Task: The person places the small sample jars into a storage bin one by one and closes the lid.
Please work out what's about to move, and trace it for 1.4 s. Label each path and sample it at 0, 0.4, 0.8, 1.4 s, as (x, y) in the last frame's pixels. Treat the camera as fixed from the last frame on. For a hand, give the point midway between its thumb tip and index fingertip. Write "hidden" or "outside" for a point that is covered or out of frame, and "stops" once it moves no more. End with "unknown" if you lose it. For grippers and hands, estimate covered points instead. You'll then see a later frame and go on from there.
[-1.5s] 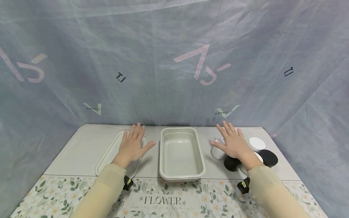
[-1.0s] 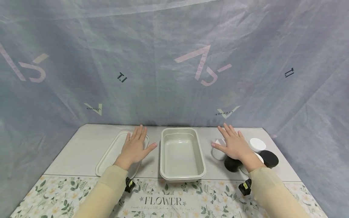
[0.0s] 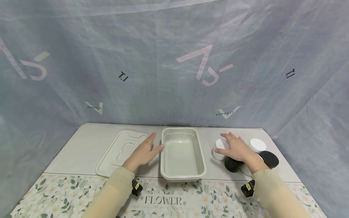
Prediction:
white sample jar: (220, 149) (220, 149) (220, 147) (213, 141)
right hand: (219, 142) (221, 145) (221, 143) (214, 136)

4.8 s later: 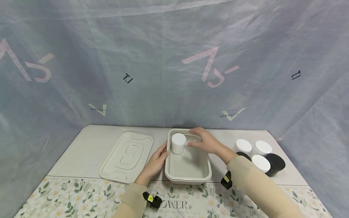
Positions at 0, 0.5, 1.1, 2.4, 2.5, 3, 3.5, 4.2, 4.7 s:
white sample jar: (242, 148) (242, 148) (242, 148) (240, 148) (240, 148) (239, 146) (233, 142) (220, 136) (209, 135)
right hand: (189, 138) (201, 139) (217, 140) (239, 141) (239, 142) (239, 140) (232, 135) (219, 130) (208, 128)

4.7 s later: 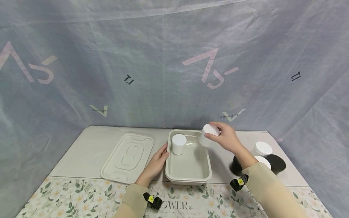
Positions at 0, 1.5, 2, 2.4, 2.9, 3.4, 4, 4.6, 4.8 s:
white sample jar: (209, 135) (195, 143) stops
right hand: (208, 129) (192, 139) (191, 141) (192, 141) (202, 142) (217, 144) (230, 150) (237, 155) (237, 157)

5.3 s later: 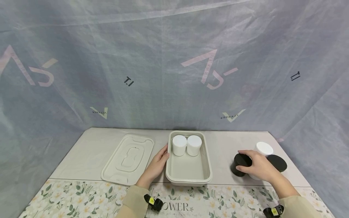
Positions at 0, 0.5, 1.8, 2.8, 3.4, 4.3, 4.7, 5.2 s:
black sample jar: (241, 165) (237, 161) (221, 149) (203, 145) (186, 153) (180, 158) stops
right hand: (238, 159) (235, 155) (221, 143) (201, 141) (184, 149) (177, 156) (177, 157) (186, 154)

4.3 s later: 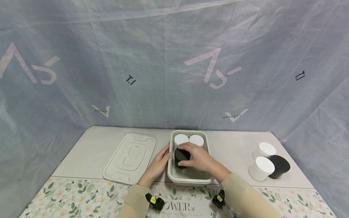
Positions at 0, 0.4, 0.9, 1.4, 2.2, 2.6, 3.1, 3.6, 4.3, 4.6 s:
right hand: (179, 156) (179, 157) (188, 154) (203, 153) (232, 154) (246, 153) (263, 153) (266, 158) (265, 164) (265, 165)

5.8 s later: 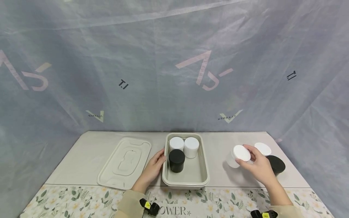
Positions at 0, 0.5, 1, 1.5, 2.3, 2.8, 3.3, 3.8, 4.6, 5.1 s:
white sample jar: (238, 156) (227, 150) (217, 146) (204, 147) (195, 152) (195, 156) (194, 159) stops
right hand: (242, 153) (230, 146) (219, 142) (206, 141) (196, 147) (195, 153) (193, 157) (192, 157) (208, 153) (225, 152)

